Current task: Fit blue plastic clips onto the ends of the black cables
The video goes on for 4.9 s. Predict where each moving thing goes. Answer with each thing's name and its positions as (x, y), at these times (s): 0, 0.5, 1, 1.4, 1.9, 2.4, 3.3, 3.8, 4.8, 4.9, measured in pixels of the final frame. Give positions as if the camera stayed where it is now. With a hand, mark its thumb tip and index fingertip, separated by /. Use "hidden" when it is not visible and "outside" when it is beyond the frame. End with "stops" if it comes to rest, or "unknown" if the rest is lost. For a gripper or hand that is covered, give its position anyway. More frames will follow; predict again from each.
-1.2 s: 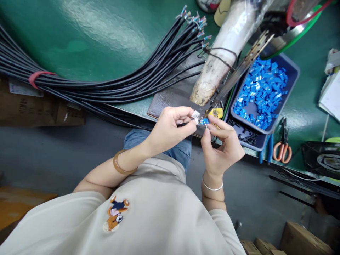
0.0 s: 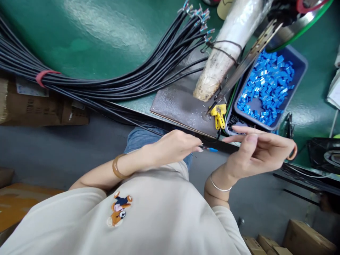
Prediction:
black cable: (154, 132) (178, 134) (182, 132) (184, 130) (183, 126) (186, 119) (186, 120) stops
blue plastic clip: (212, 150) (204, 131) (210, 126) (208, 124) (208, 123) (209, 116) (208, 117) stops
thin silver solder wire: (229, 133) (206, 123) (212, 121) (216, 120) (219, 119) (210, 123) (209, 122) (209, 124) stops
left hand: (200, 148)/(195, 151) (195, 137)/(192, 137) (199, 132)/(195, 137) (200, 130)/(198, 133) (201, 126)/(196, 131) (201, 118)/(198, 123) (202, 119)/(201, 126) (202, 120)/(196, 127) (200, 120)/(200, 125) (201, 121)/(199, 126)
right hand: (249, 132)/(254, 135) (205, 128)/(210, 132) (207, 137)/(204, 126) (215, 136)/(213, 127) (220, 135)/(228, 130) (210, 128)/(213, 130) (208, 128)/(211, 129) (207, 129)/(209, 131) (205, 128)/(205, 133) (205, 129)/(206, 133)

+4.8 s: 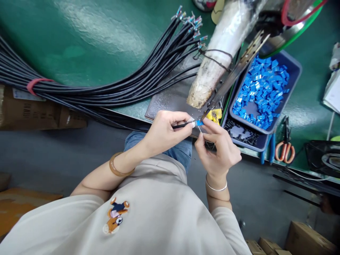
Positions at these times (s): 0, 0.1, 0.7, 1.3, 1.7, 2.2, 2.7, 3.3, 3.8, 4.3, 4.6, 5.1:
black cable: (180, 126) (180, 127) (177, 136) (176, 131) (180, 123) (180, 120) (179, 122) (178, 134) (181, 125) (181, 123) (180, 125) (142, 134)
blue plastic clip: (199, 123) (200, 124) (200, 126) (200, 128) (200, 121) (201, 119) (200, 123) (206, 131) (203, 123) (205, 122) (201, 125) (185, 168)
thin silver solder wire: (200, 130) (201, 131) (209, 125) (217, 130) (202, 128) (203, 127) (202, 130) (211, 123) (203, 130) (203, 126) (203, 131) (224, 129)
left hand: (194, 126)/(195, 131) (195, 127)/(194, 132) (195, 139)/(191, 142) (195, 132)/(190, 136) (195, 124)/(190, 131) (200, 122)/(193, 128) (197, 124)/(190, 131) (195, 136)/(197, 137) (196, 124)/(193, 131) (198, 122)/(194, 128) (196, 126)/(189, 131) (186, 165)/(185, 164)
right hand: (200, 134)/(199, 139) (200, 135)/(200, 139) (197, 137)/(198, 137) (221, 140)/(226, 136) (200, 134)/(202, 136) (203, 132)/(205, 134) (201, 135)/(202, 139) (206, 138)/(206, 138) (203, 135)/(204, 136) (203, 132)/(204, 133) (201, 135)/(203, 138) (230, 140)/(237, 142)

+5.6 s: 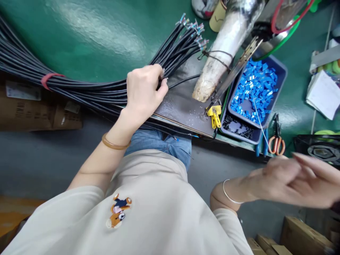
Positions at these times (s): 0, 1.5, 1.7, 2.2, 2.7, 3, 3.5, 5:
black cable: hidden (183, 91) (170, 113) (184, 128) (182, 128) (185, 129) (140, 127) (184, 130)
thin silver solder wire: (261, 125) (250, 91) (252, 98) (212, 120) (210, 116) (210, 116) (220, 123) (208, 113)
left hand: (166, 78)/(162, 82) (175, 95)/(173, 97) (179, 117)/(181, 119) (201, 128)/(197, 128) (202, 130)/(195, 128) (201, 132)/(193, 131) (195, 157)/(184, 161) (199, 132)/(193, 130)
right hand: (264, 149)/(257, 144) (255, 133)/(257, 131) (269, 130)/(271, 127) (211, 129)/(212, 127) (211, 129)/(210, 127) (211, 127)/(211, 126) (231, 130)/(232, 129) (200, 130)/(200, 131)

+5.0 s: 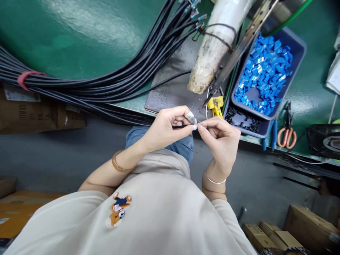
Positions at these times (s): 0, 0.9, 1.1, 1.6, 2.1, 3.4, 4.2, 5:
black cable: (181, 127) (178, 130) (178, 129) (178, 129) (179, 130) (180, 126) (178, 130) (154, 136)
thin silver solder wire: (207, 106) (206, 105) (206, 106) (206, 108) (207, 112) (202, 108) (231, 127) (224, 115)
left hand: (197, 129)/(191, 126) (199, 132)/(192, 129) (199, 132)/(191, 129) (199, 133)/(193, 129) (201, 134)/(194, 130) (200, 124)/(196, 126) (197, 138)/(194, 135) (176, 117)/(176, 109)
right hand: (198, 126)/(198, 128) (199, 127)/(198, 128) (199, 127)/(198, 128) (200, 127)/(199, 130) (199, 128)/(200, 132) (202, 121)/(205, 117) (238, 140)/(250, 129) (252, 100)/(265, 99)

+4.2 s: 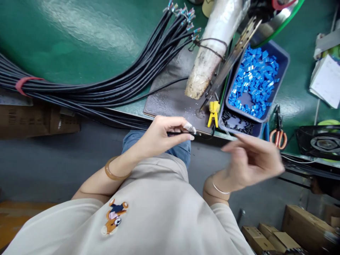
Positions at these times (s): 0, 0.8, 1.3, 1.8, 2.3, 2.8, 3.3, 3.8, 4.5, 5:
black cable: (176, 133) (153, 139) (176, 123) (180, 129) (179, 120) (180, 115) (179, 114) (179, 116) (180, 120) (180, 126)
blue plastic clip: hidden hidden (224, 126) (202, 126) (200, 116) (200, 112) (200, 110) (203, 112) (200, 118) (199, 124)
thin silver solder wire: (226, 130) (219, 119) (216, 113) (207, 116) (203, 122) (203, 119) (201, 119) (202, 117) (208, 110) (204, 117)
left hand: (195, 140)/(192, 137) (175, 120)/(174, 113) (192, 120)/(187, 123) (198, 131)/(192, 133) (196, 120)/(191, 127) (196, 115)/(196, 118) (195, 115)/(195, 117) (195, 117)/(195, 119) (196, 121)/(191, 125) (194, 129)/(190, 132)
right hand: (233, 142)/(243, 131) (245, 104)/(256, 103) (227, 125)/(232, 132) (207, 130)/(207, 129) (204, 126)/(205, 127) (204, 122)/(204, 128) (201, 122)/(203, 128) (202, 121)/(204, 125) (204, 123)/(205, 126) (199, 127)/(199, 128)

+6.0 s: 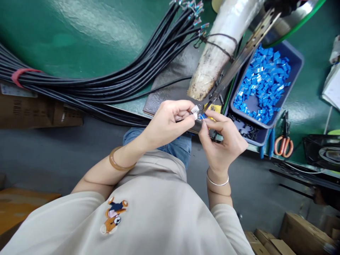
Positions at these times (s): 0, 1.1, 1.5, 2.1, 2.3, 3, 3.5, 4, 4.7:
black cable: (181, 120) (181, 119) (180, 120) (183, 160) (133, 139) (173, 135) (181, 132) (183, 132) (175, 131)
blue plastic clip: (202, 116) (205, 116) (201, 118) (188, 168) (190, 161) (197, 134) (204, 127) (204, 127) (202, 124)
thin silver solder wire: hidden hidden hidden (229, 126) (227, 131) (208, 118) (211, 113) (210, 114) (212, 119)
left hand: (196, 120)/(194, 124) (197, 119)/(196, 124) (193, 121)/(194, 124) (177, 162)/(172, 171) (176, 168)/(180, 181) (191, 139)/(188, 138) (192, 134)/(189, 138) (192, 133)/(193, 137) (192, 133)/(185, 134)
right hand: (204, 124)/(203, 127) (203, 124)/(203, 126) (202, 128)/(204, 132) (248, 146)/(256, 149) (233, 146)/(238, 152) (199, 128)/(202, 133) (199, 133)/(200, 131) (200, 133)/(199, 132) (205, 134)/(207, 128)

